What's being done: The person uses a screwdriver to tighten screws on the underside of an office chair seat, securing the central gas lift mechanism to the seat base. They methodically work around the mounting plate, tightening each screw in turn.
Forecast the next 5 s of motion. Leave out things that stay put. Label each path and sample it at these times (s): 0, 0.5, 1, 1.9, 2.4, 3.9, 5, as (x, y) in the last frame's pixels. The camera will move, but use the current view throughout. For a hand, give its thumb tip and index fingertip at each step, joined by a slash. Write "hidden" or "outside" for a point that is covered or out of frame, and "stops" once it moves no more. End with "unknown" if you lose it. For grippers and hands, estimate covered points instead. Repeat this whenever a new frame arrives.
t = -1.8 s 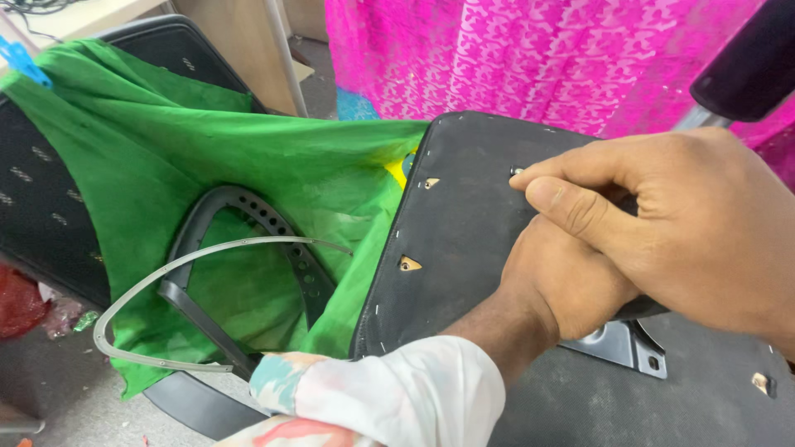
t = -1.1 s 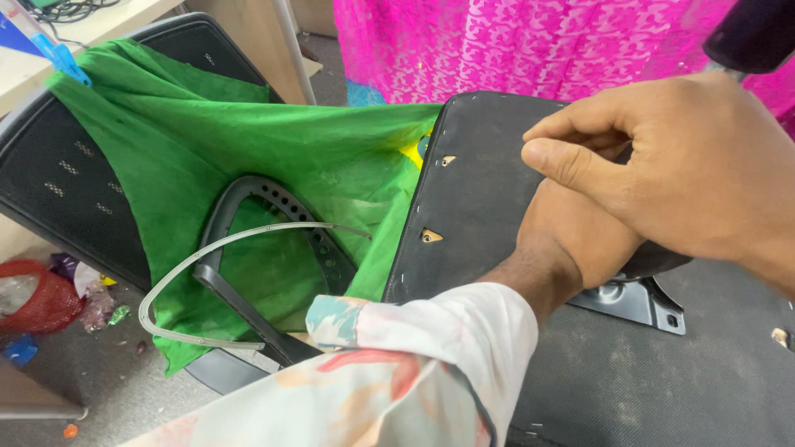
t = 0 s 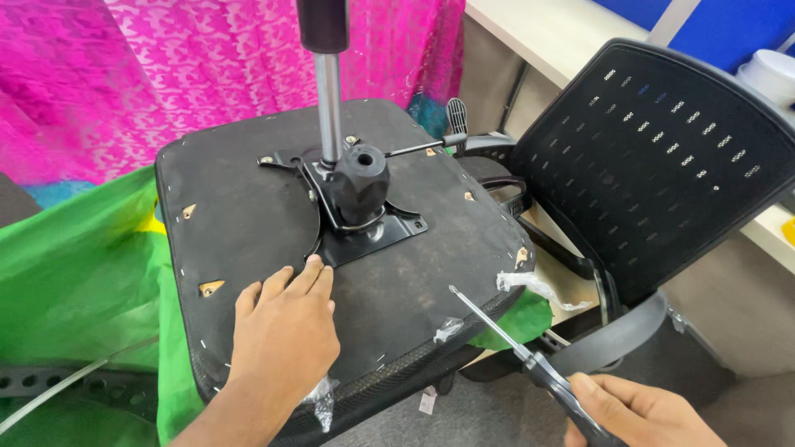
black-handled screwdriver: (543, 371) (619, 319) outside outside outside (567, 335) (474, 290)
small metal screw: hidden hidden hidden outside hidden (489, 250) (398, 225)
left hand: (329, 307)/(328, 265) (495, 277)/(467, 262) outside outside outside (487, 238)/(481, 238) (402, 229)/(398, 222)
right hand: (582, 379)/(574, 408) (653, 320)/(625, 343) outside outside outside (580, 356)/(573, 374) (472, 301)/(479, 310)

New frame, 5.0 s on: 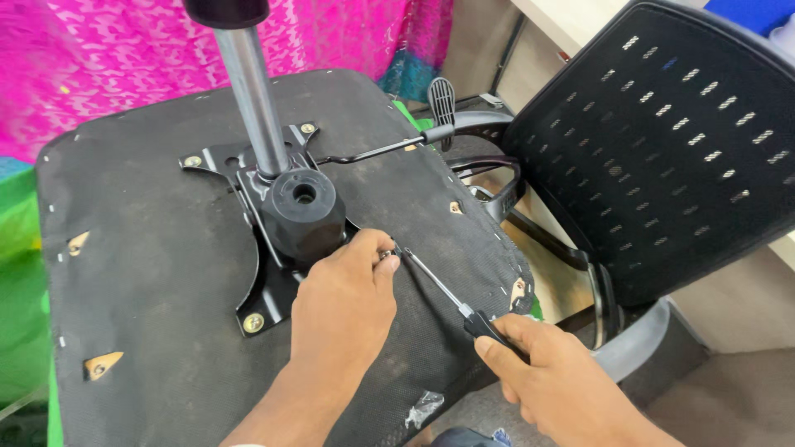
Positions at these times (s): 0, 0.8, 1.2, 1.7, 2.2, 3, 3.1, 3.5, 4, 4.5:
black-handled screwdriver: (479, 327) (467, 283) (468, 282) (467, 283) (465, 284) (462, 287) (460, 286) (459, 290) (453, 290) (463, 281)
small metal screw: (386, 253) (380, 253) (381, 251) (383, 249) (385, 246) (381, 250) (381, 250) (379, 252) (369, 251) hidden
left hand: (392, 261)/(386, 248) (382, 258)/(378, 248) (375, 257)/(385, 241) (390, 248)/(387, 236) (393, 254)/(394, 236) (387, 250)/(385, 243) (378, 252)/(386, 243) (397, 257)/(385, 245) (381, 251)/(372, 252) (372, 253)/(383, 250)
right hand: (478, 345)/(486, 350) (474, 295)/(471, 320) (471, 288)/(471, 317) (474, 291)/(469, 317) (467, 283)/(472, 315) (469, 288)/(476, 316) (468, 287)/(476, 313) (462, 289)/(471, 325) (460, 294)/(465, 327) (468, 280)/(472, 318)

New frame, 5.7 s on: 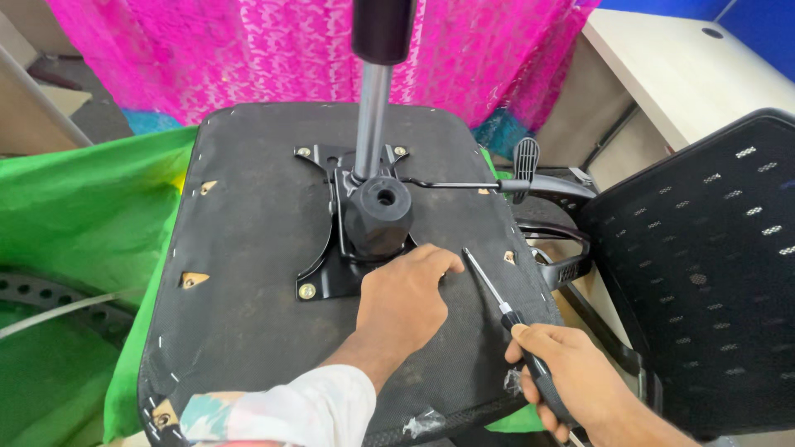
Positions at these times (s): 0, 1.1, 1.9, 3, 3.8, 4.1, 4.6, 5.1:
black-handled screwdriver: (514, 324) (528, 312) (536, 310) (538, 309) (534, 307) (542, 312) stops
left hand: (432, 285)/(455, 268) (449, 284)/(458, 265) (449, 283)/(464, 261) (469, 276)/(463, 266) (444, 283)/(443, 256) (455, 273)/(440, 258) (440, 275)/(432, 263) (440, 277)/(436, 259)
right hand: (518, 323)/(515, 362) (530, 313)/(523, 352) (537, 311)/(529, 351) (538, 312)/(528, 350) (536, 311)/(524, 349) (541, 312)/(529, 353) stops

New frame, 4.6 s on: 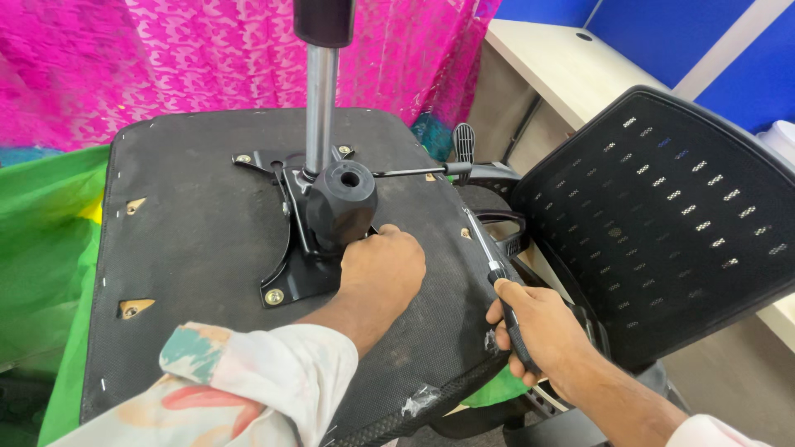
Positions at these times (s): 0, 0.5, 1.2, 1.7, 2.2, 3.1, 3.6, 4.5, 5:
black-handled screwdriver: (499, 281) (500, 282) (498, 285) (476, 300) (443, 301) (422, 296) (434, 327) stops
right hand: (502, 282)/(496, 322) (500, 285)/(495, 323) (495, 290)/(492, 327) (473, 312)/(502, 340) (438, 328)/(455, 272) (405, 325)/(445, 274) (425, 359)/(448, 288) (437, 355)/(441, 278) (425, 359)/(438, 288)

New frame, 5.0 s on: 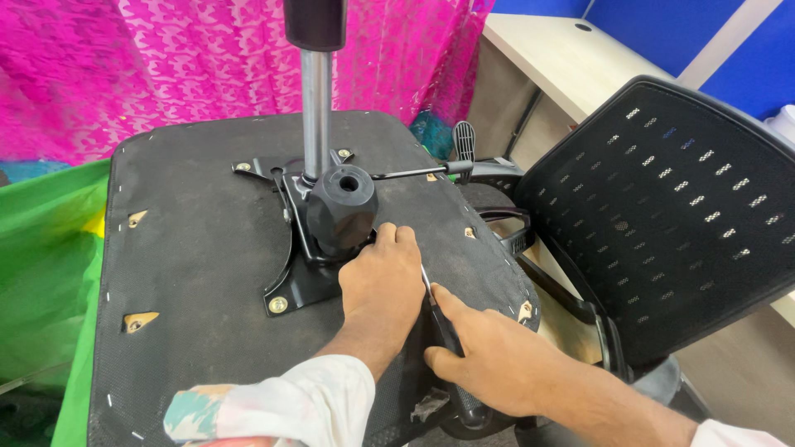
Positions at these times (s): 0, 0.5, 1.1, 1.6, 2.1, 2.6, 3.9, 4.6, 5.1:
black-handled screwdriver: (442, 323) (452, 325) (456, 329) (462, 322) (464, 326) (460, 327) (454, 322) (455, 322) (486, 331)
left hand: (402, 266)/(399, 252) (405, 270)/(403, 251) (408, 270)/(410, 253) (411, 260)/(411, 255) (410, 263)/(412, 254) (406, 263)/(407, 256) (403, 266)/(409, 255) (403, 268)/(410, 258) (423, 266)/(410, 248)
right hand: (432, 358)/(441, 286) (452, 365)/(449, 291) (448, 361)/(438, 289) (461, 358)/(443, 292) (466, 360)/(447, 286) (465, 360)/(444, 286) (459, 358)/(452, 286) (455, 358)/(449, 287) (475, 356)/(469, 308)

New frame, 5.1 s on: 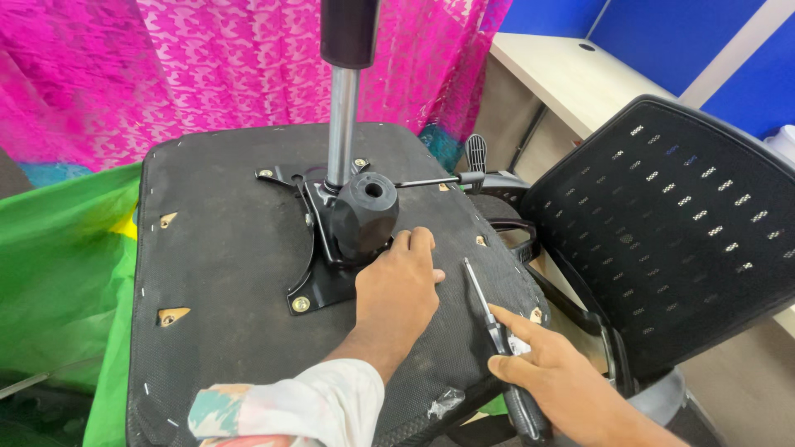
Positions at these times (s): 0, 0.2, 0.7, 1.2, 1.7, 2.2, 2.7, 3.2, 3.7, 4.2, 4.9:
black-handled screwdriver: (499, 335) (512, 304) (504, 269) (507, 268) (507, 269) (507, 267) (509, 266) (509, 267) (508, 266) (510, 264) (524, 270)
left hand: (437, 271)/(425, 253) (426, 270)/(431, 252) (429, 266)/(432, 255) (430, 267)/(434, 258) (429, 269)/(434, 259) (426, 271)/(436, 255) (423, 275)/(436, 253) (424, 280)/(435, 257) (424, 270)/(431, 250) (431, 264)/(425, 256) (426, 270)/(423, 257)
right hand: (489, 359)/(482, 312) (509, 331)/(500, 284) (504, 278)/(495, 246) (511, 280)/(501, 246) (511, 281)/(501, 248) (512, 281)/(502, 248) (512, 279)/(503, 246) (513, 280)/(504, 248) (512, 278)/(503, 246) (511, 277)/(506, 246) (547, 294)/(548, 273)

